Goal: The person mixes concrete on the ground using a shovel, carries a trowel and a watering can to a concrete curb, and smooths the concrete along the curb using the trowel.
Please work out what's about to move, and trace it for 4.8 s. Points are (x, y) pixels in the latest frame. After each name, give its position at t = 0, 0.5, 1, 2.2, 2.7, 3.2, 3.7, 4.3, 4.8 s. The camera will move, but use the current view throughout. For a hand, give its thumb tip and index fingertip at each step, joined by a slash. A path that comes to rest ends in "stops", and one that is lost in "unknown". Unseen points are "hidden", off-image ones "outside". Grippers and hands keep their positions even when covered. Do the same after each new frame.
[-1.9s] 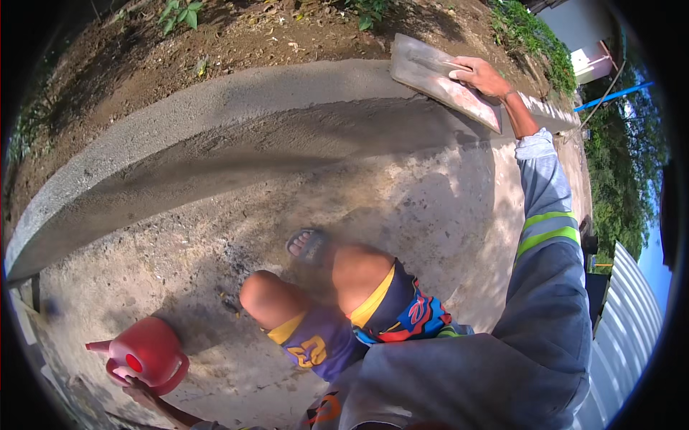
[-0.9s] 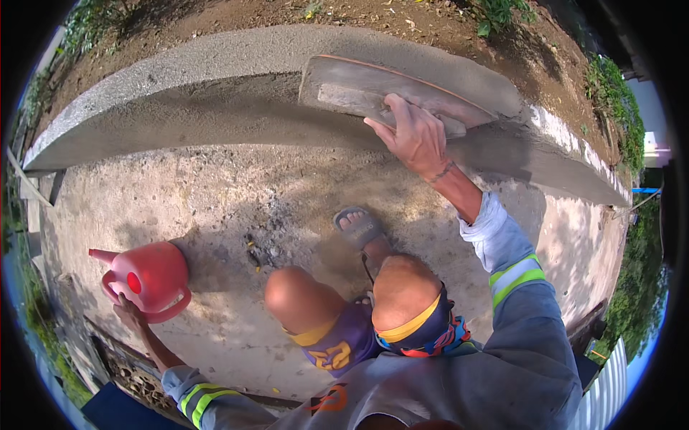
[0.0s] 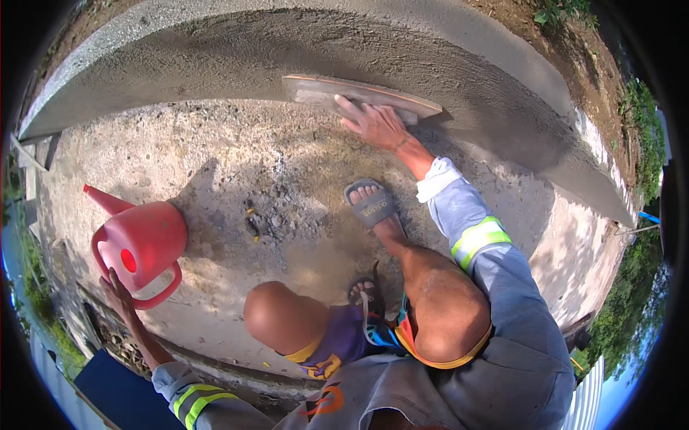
rectangular concrete trowel: (361, 97) (292, 92) (314, 99) (302, 67) (318, 56) (290, 34) (468, 80) (478, 76) (274, 38)
right hand: (356, 122)/(351, 96) (278, 116)/(263, 99) (301, 122)/(286, 104) (290, 101)/(269, 72) (305, 95)/(282, 67) (269, 79)/(242, 45) (468, 118)/(466, 80) (470, 115)/(474, 78) (253, 67)/(230, 35)

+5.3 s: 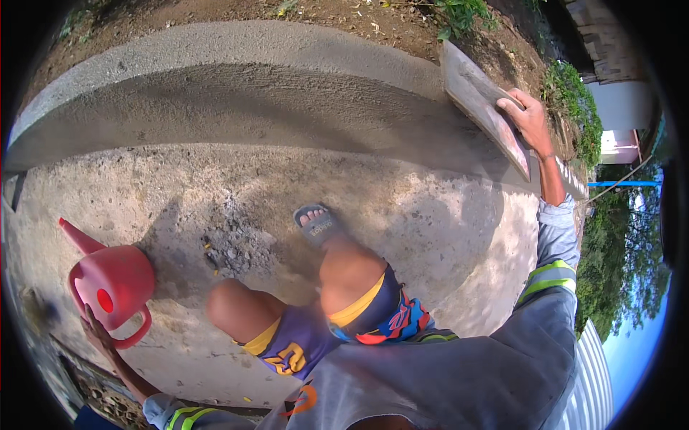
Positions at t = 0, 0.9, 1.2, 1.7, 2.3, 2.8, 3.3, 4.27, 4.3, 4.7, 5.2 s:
rectangular concrete trowel: (484, 107) (488, 62) (429, 102) (155, 102) (375, 48) (93, 76) (382, 76) (528, 134) (536, 140) (446, 142) (368, 140)
red plastic watering can: (112, 284) (111, 289) (113, 291) (112, 286) (113, 289) (110, 289) (112, 288) (122, 288) (123, 285) (136, 297) (128, 311)
left hand: (87, 310)/(87, 314) (83, 314)/(84, 317) (85, 313)/(90, 318) (88, 315)/(87, 320) (87, 301)/(88, 308) (86, 298)/(85, 302) (89, 302)/(88, 305) (93, 307)/(100, 320) (94, 307)/(101, 324) (108, 322)/(115, 338) (102, 336)/(108, 349)
right hand: (495, 103)/(497, 104) (507, 57)/(501, 81) (451, 126)/(455, 131) (141, 136)/(165, 118) (393, 38)/(407, 60) (59, 60)/(80, 55) (389, 56)/(412, 73) (536, 138)/(529, 152) (542, 148)/(531, 159) (442, 160)/(455, 155) (361, 159)/(378, 153)

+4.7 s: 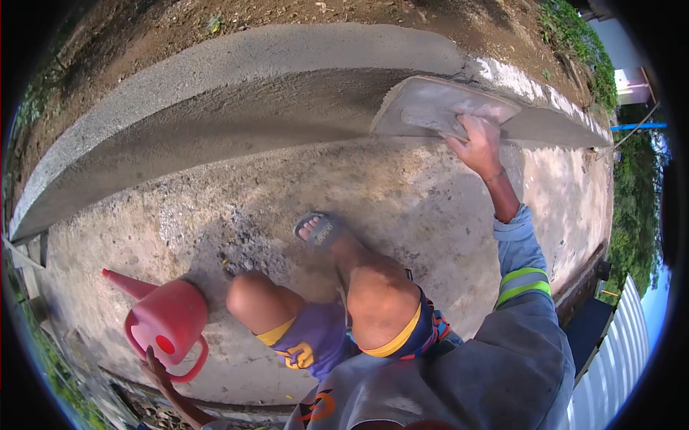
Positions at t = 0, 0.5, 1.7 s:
rectangular concrete trowel: (441, 110) (359, 123) (274, 156)
right hand: (441, 132)/(456, 123) (355, 145)/(372, 134) (270, 177)/(289, 167)

